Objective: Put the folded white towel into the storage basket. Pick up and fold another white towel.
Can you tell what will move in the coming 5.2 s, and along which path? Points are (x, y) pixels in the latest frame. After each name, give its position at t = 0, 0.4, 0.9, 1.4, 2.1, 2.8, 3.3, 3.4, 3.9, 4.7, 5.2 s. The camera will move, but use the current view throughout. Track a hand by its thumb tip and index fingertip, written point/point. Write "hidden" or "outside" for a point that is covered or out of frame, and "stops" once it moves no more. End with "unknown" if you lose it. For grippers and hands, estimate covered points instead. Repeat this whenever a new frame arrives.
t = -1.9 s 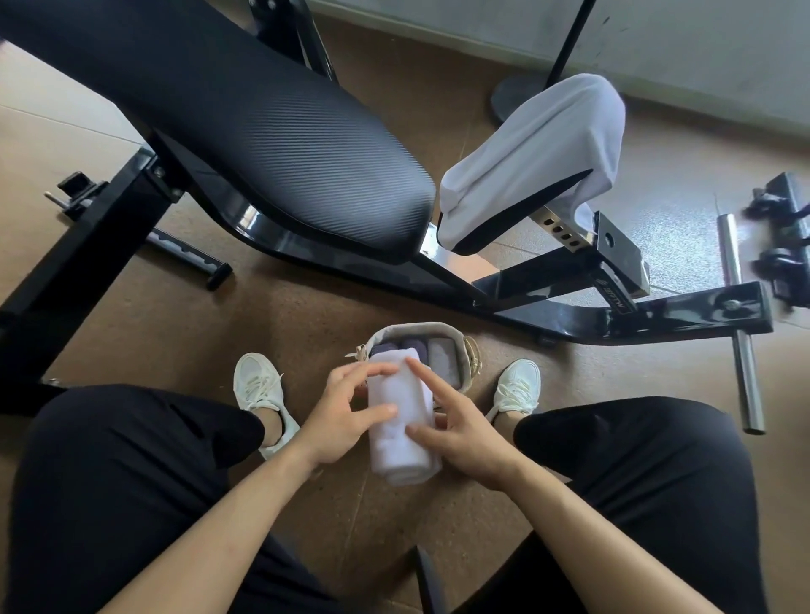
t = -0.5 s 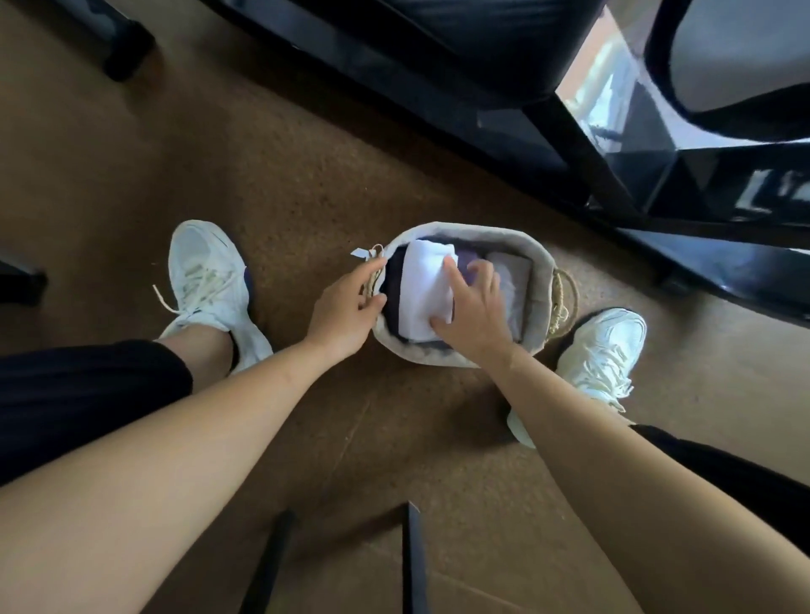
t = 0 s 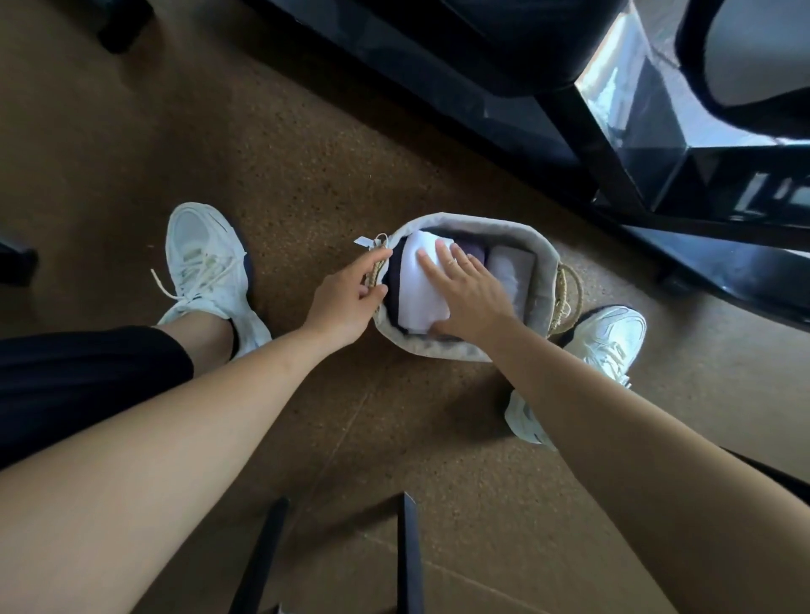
white towel: (424, 282) (419, 279) (424, 321) (424, 321) (424, 321) (424, 321) (424, 321) (424, 321) (424, 321) (424, 321) hidden
white towel: (762, 53) (762, 53) (762, 53) (762, 53) hidden (441, 418) (369, 364) (378, 359) (420, 452) (470, 418) (427, 464)
left hand: (383, 283)/(388, 245) (382, 297)/(386, 248) (393, 314)/(409, 296) outside unknown
right hand: (426, 326)/(424, 252) (422, 324)/(422, 246) (506, 343)/(489, 331) unknown

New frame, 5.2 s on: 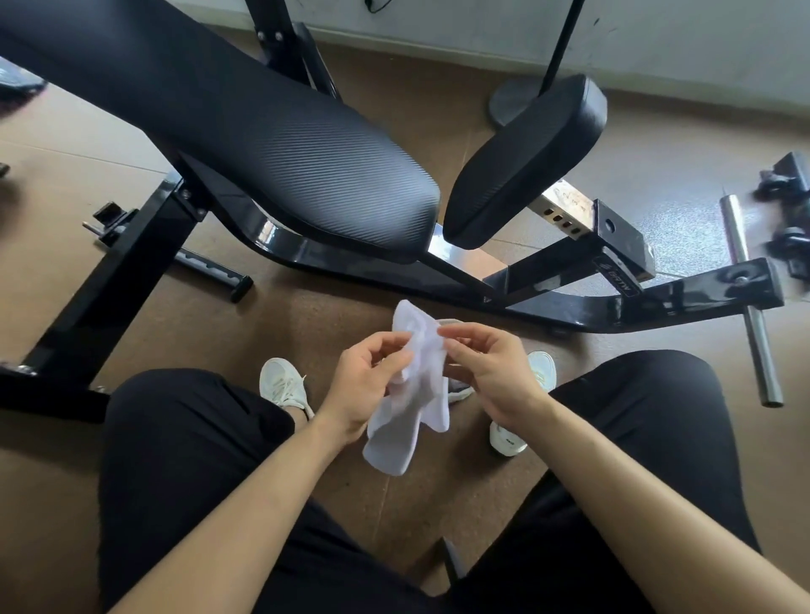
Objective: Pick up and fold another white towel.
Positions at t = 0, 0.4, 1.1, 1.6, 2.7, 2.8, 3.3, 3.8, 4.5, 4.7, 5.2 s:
white towel: (410, 386) (422, 367) (405, 390) (424, 381) (404, 364) (402, 360) (390, 357) (411, 357) (416, 351) (408, 346) (414, 357)
left hand: (409, 348)/(415, 337) (408, 357)/(408, 338) (390, 342)/(401, 338) (400, 347)/(406, 340) (347, 328)/(349, 319) (336, 325)/(340, 318) (292, 320)/(297, 316) (311, 336)/(314, 333) (334, 345)/(328, 325) (318, 329)/(318, 320) (328, 334)/(329, 336)
right hand: (447, 343)/(437, 334) (413, 361)/(412, 345) (410, 374)/(409, 367) (425, 348)/(428, 348) (462, 376)/(451, 376) (468, 373)/(465, 375) (476, 349)/(478, 346) (496, 321)/(495, 317) (503, 319)/(507, 317) (503, 322)/(498, 311) (492, 325)/(494, 329)

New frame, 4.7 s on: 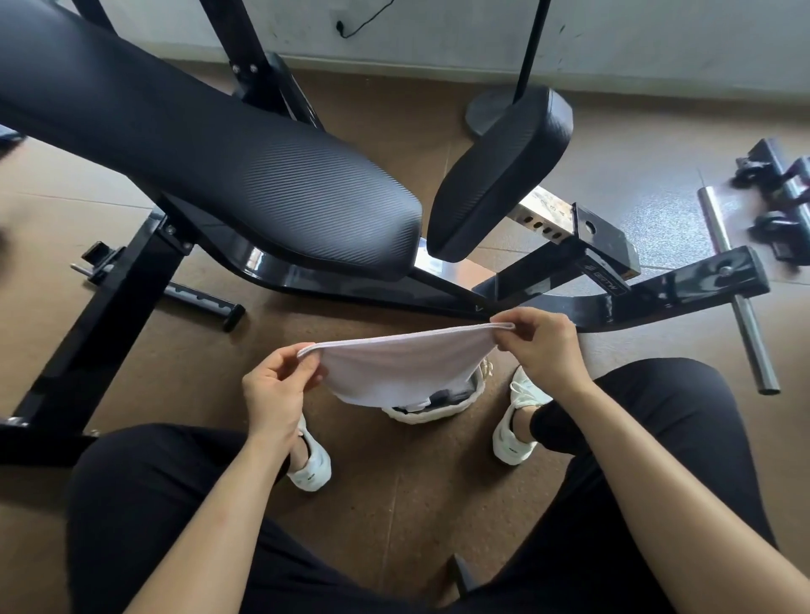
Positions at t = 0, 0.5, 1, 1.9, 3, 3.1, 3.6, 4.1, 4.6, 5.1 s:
white towel: (405, 365) (411, 375) (413, 382) (414, 385) (404, 411) (406, 422) (431, 376) (470, 365) (463, 359) (448, 373)
left hand: (314, 355)/(312, 346) (324, 358)/(325, 361) (397, 367)/(400, 360) (388, 379)/(384, 344) (383, 369)/(385, 359) (384, 372)/(387, 361) (398, 409)/(393, 405) (389, 405)/(388, 400) (381, 407)/(376, 390) (362, 377)/(366, 378)
right hand: (497, 334)/(492, 323) (487, 337)/(490, 341) (436, 358)/(433, 359) (430, 370)/(431, 362) (419, 392)/(400, 377) (419, 392)/(391, 385) (467, 340)/(447, 311) (538, 321)/(529, 290) (545, 314)/(535, 281) (542, 328)/(527, 296)

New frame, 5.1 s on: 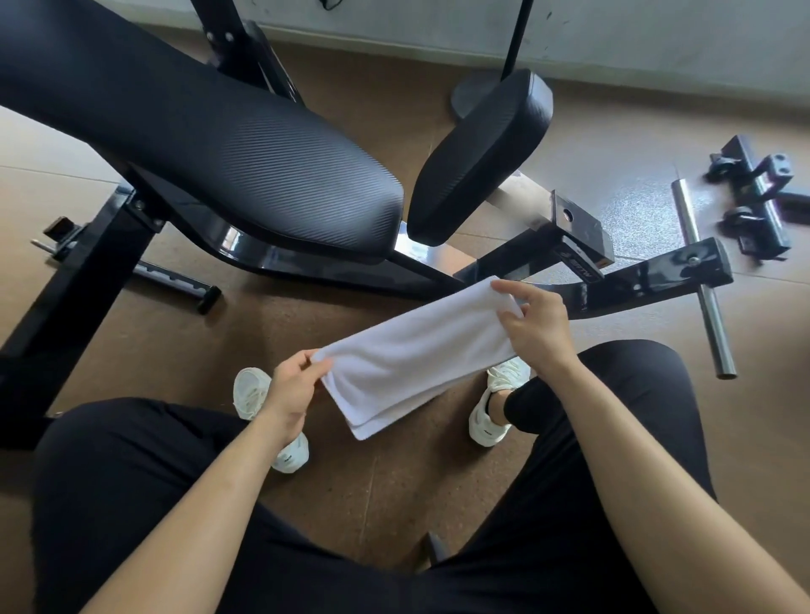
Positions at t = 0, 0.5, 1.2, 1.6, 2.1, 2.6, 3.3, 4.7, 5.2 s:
white towel: (418, 354) (405, 351) (385, 360) (380, 365) (385, 374) (388, 399) (389, 361) (378, 365) (364, 369)
left hand: (332, 358)/(336, 360) (308, 344)/(321, 336) (368, 386)/(342, 311) (386, 382)/(361, 311) (360, 346)/(351, 310) (370, 369)/(355, 378) (377, 384)/(367, 323) (382, 361)/(351, 328) (352, 337)/(336, 326)
right hand: (509, 310)/(496, 280) (492, 318)/(488, 290) (426, 359)/(414, 311) (377, 378)/(372, 331) (404, 362)/(374, 327) (425, 377)/(381, 343) (419, 357)/(422, 307) (369, 388)/(383, 322) (379, 380)/(377, 322)

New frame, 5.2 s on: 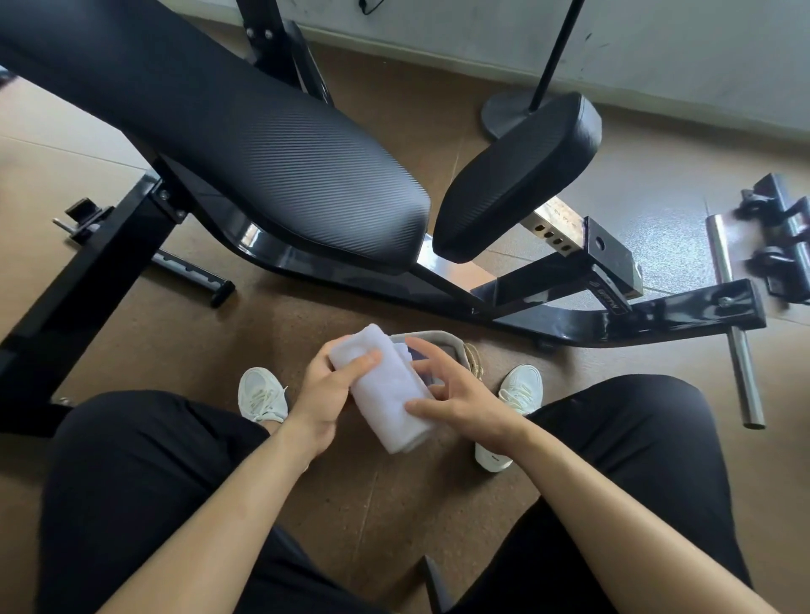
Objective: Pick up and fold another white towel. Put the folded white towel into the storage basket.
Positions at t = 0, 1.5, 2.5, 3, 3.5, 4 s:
white towel: (385, 387) (439, 356) (435, 373) stops
left hand: (378, 353)/(361, 339) (439, 364)/(436, 337) (397, 383)/(400, 359) (415, 388)/(414, 349) (415, 392)/(411, 358) (410, 390)/(408, 365)
right hand: (403, 404)/(404, 340) (439, 368)/(450, 345) (444, 390)/(446, 353) (440, 393)/(432, 356) (436, 394)/(434, 357) (443, 392)/(433, 358)

